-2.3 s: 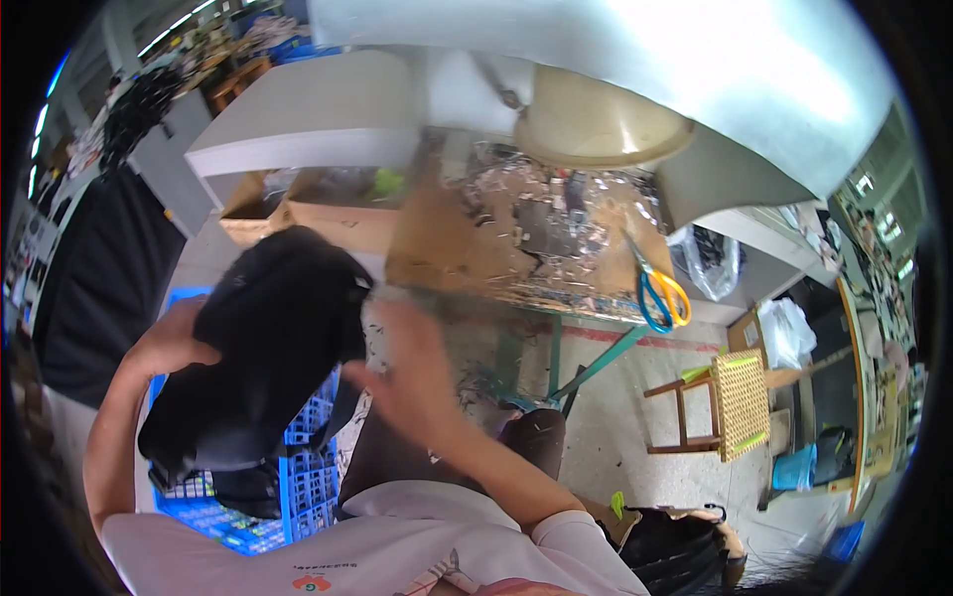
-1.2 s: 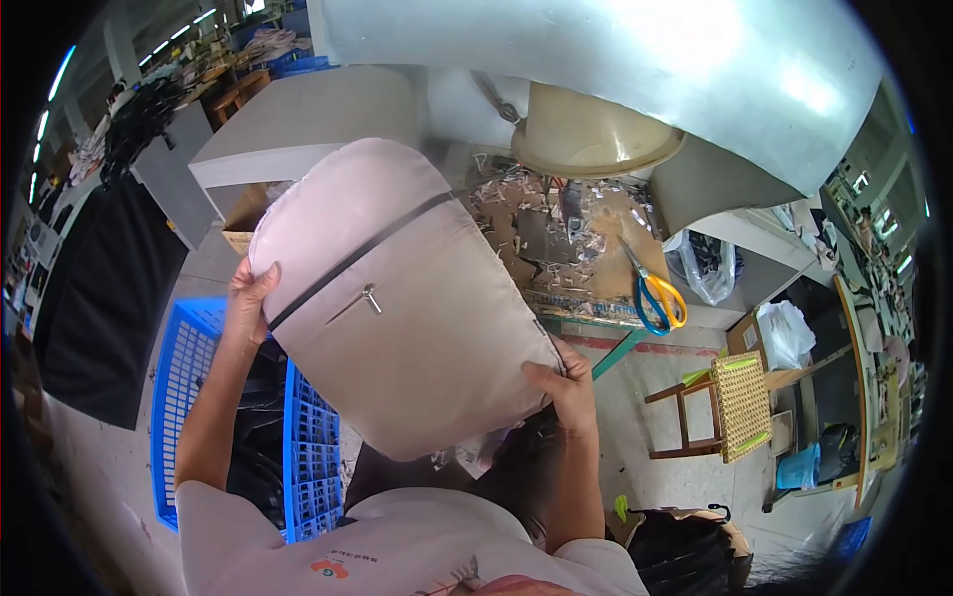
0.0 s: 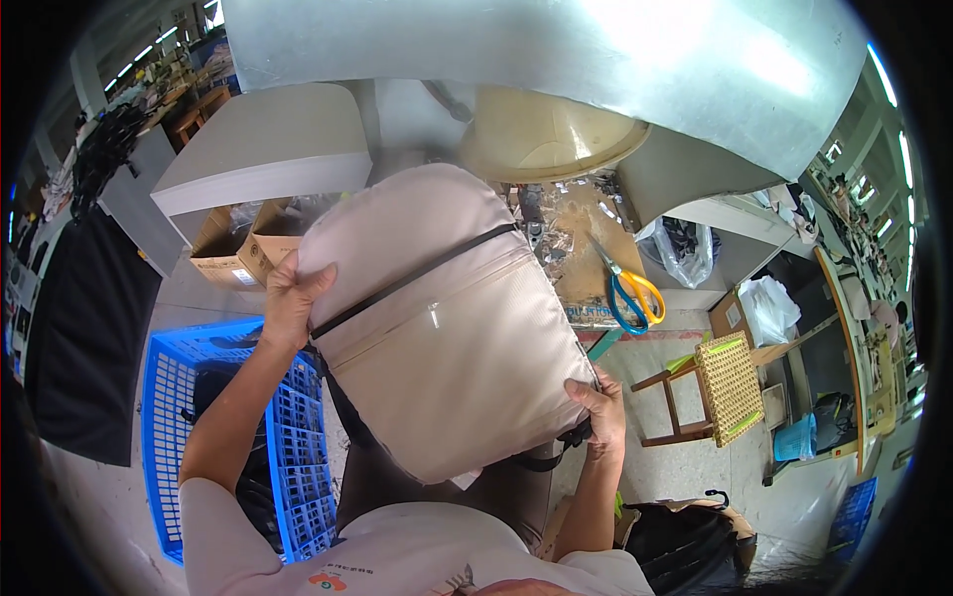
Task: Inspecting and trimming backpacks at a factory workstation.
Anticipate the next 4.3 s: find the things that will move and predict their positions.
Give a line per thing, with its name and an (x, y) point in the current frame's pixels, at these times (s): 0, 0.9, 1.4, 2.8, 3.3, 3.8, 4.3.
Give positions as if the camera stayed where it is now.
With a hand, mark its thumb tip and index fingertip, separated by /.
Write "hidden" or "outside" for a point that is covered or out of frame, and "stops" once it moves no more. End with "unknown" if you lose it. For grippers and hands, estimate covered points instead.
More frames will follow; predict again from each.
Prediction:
black backpack panel with beige lining: (444, 325) (338, 419) (273, 378) (421, 308) (432, 316) (442, 320) (421, 326)
left hand: (334, 270)/(328, 246) (316, 411)/(323, 377) (141, 380)/(169, 354) (292, 324)/(311, 305) unknown
right hand: (569, 388)/(571, 363) (359, 423)/(332, 383) (411, 441)/(417, 427) (551, 311)/(550, 306) (563, 335)/(564, 331) (574, 338)/(575, 328) (548, 363)/(555, 353)

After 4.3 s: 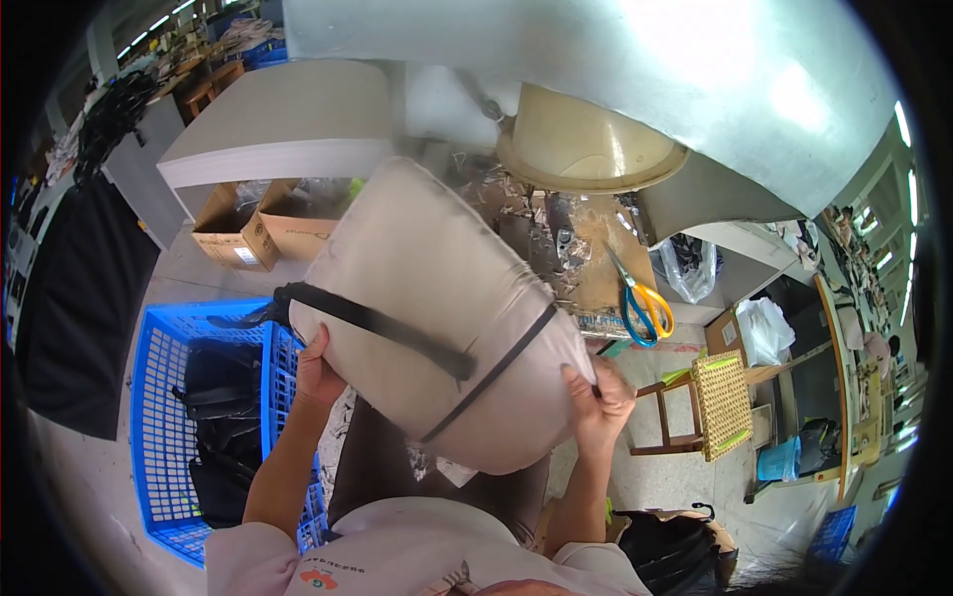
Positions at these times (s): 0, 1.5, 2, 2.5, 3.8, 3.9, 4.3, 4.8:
black backpack panel with beige lining: (439, 320) (256, 416) (210, 439) (221, 422) hidden hidden hidden hidden
black backpack panel with beige lining: hidden hidden hidden hidden outside (605, 577) (417, 476) (395, 311)
left hand: (320, 325)/(345, 312) (250, 485)/(251, 470) (218, 515)/(215, 500) (235, 552)/(246, 547) (620, 578)/(701, 507) (541, 556)/(636, 519) (289, 370)/(295, 328) (333, 225)/(326, 213)
right hand: (569, 368)/(576, 359) (323, 498)/(301, 499) (267, 513)/(251, 512) (330, 501)/(314, 488) outside outside (514, 550)/(538, 493) (507, 342)/(506, 332)

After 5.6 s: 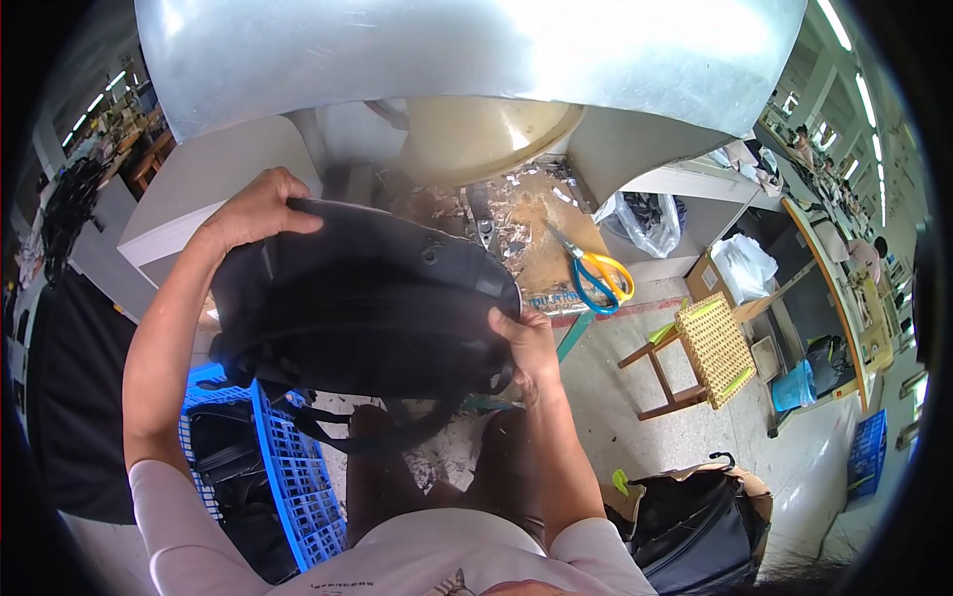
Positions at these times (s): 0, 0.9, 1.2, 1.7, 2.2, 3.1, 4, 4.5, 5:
black backpack panel with beige lining: (369, 302) (391, 337) (402, 340) (232, 459) (317, 403) (419, 327) (327, 431) (238, 400) (349, 302)
left hand: (312, 228)/(306, 224) (308, 315)/(314, 307) (322, 315)/(331, 305) (197, 454)/(178, 433) (194, 354)/(194, 328) (325, 241)/(320, 234) (271, 459)/(263, 435) (162, 452)/(157, 414) (281, 372)/(278, 343)
right hand: (488, 311)/(487, 300) (449, 356)/(452, 344) (464, 372)/(467, 360) (311, 556)/(286, 462) (424, 427)/(404, 405) (524, 338)/(517, 317) (339, 379)/(336, 362) (378, 483)/(372, 465) (487, 300)/(487, 301)

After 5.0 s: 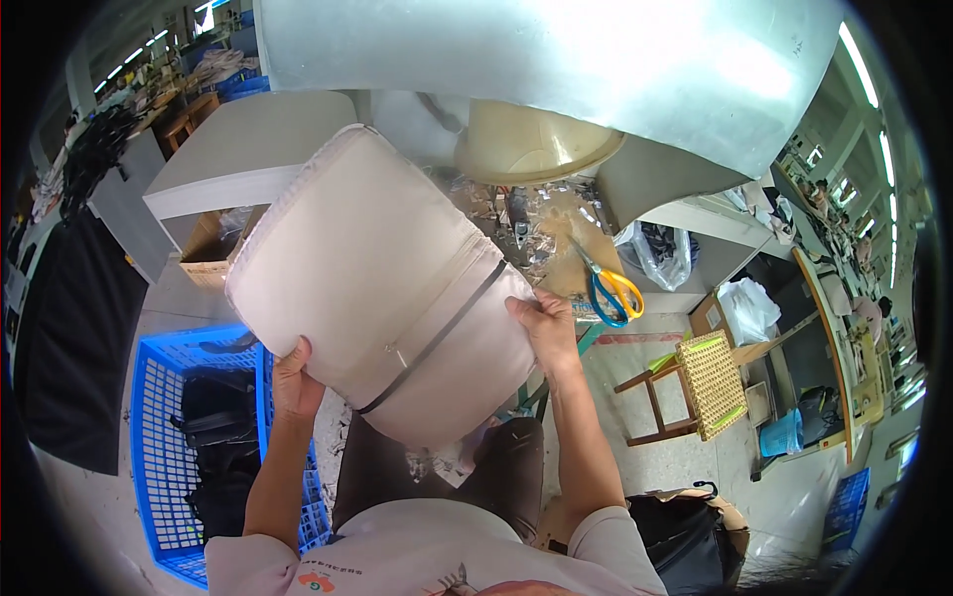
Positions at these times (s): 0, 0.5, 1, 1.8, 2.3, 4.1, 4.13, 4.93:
black backpack panel with beige lining: (380, 283) (399, 281) (422, 301) (115, 441) hidden hidden hidden hidden
black backpack panel with beige lining: hidden hidden hidden hidden (671, 576) (438, 495) (433, 491) (377, 309)
right hand: (509, 301)/(509, 302) (523, 284)/(523, 280) (552, 319)/(556, 319) (501, 436)/(496, 428) outside outside outside (481, 328)/(483, 313)

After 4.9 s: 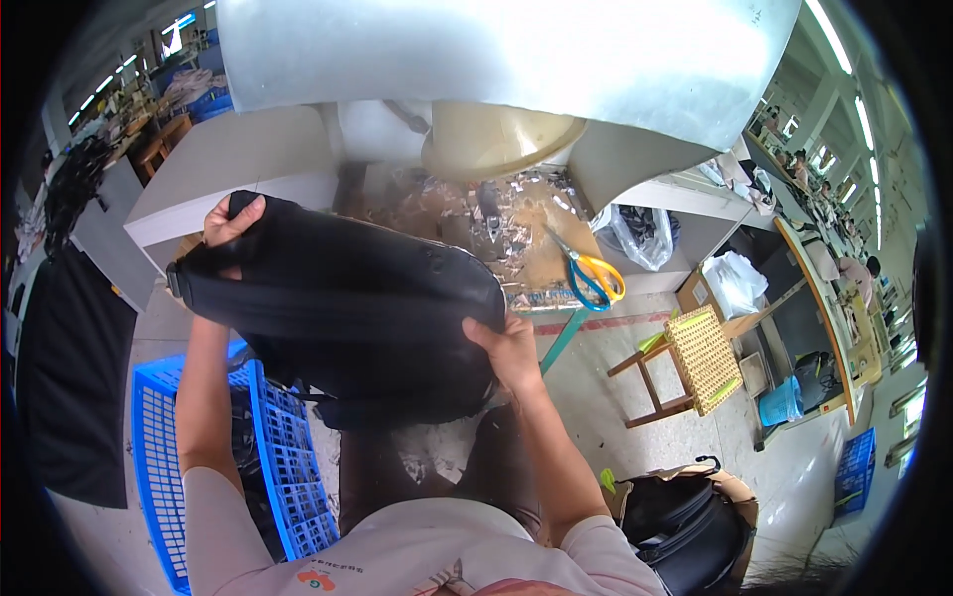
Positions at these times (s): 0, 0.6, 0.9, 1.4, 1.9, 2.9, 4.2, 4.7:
black backpack panel with beige lining: (357, 313) (373, 266) (406, 354) (359, 345) (394, 332) (170, 474) (423, 312) (433, 328)
left hand: (259, 203)/(255, 215) (288, 158)/(286, 165) (241, 300)/(252, 264) (284, 342)/(283, 315) (311, 293)/(316, 280) (190, 446)/(172, 438) (345, 238)/(338, 229) (364, 257)/(353, 245)
right hand: (464, 323)/(465, 308) (473, 291)/(474, 280) (493, 349)/(489, 323) (454, 366)/(462, 320) (461, 343)/(461, 340) (303, 544)/(269, 472) (513, 312)/(507, 307) (528, 346)/(520, 331)

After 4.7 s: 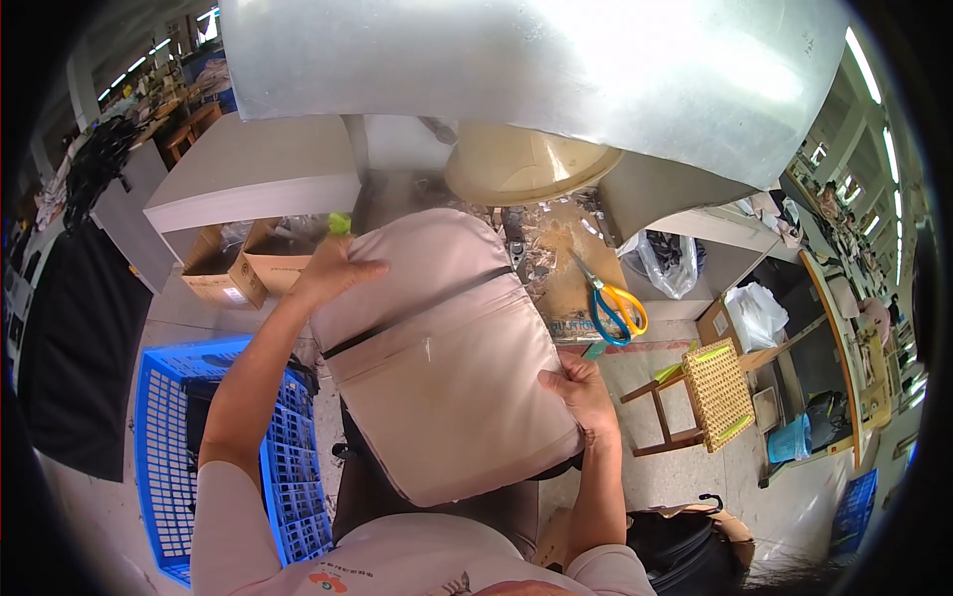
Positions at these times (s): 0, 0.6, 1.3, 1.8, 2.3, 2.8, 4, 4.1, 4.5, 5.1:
black backpack panel with beige lining: (444, 355) (221, 465) (322, 343) (390, 306) (381, 369) (406, 427) (410, 436) (408, 437) (403, 439) (393, 391)
scissors with yellow and teal handles: (608, 304) (608, 304) (608, 304) (608, 304) (608, 304) (608, 304) (581, 383) (541, 429) (533, 432) (546, 398)
left hand: (379, 273)/(369, 259) (172, 451)/(171, 440) (230, 401)/(239, 369) (302, 347)/(314, 324) (311, 380)/(321, 369) (300, 377)/(300, 357) (293, 371)/(292, 347) (295, 370)/(293, 346) (297, 374)/(294, 347) (302, 291)/(307, 277)
right hand: (540, 378)/(533, 363) (364, 426)/(369, 394) (455, 394)/(449, 383) (510, 320)/(510, 312) (501, 402)/(498, 386) (550, 368)/(556, 350) (564, 411)/(573, 348) (545, 452)/(544, 380) (542, 452)/(527, 402) (515, 417)/(531, 379)

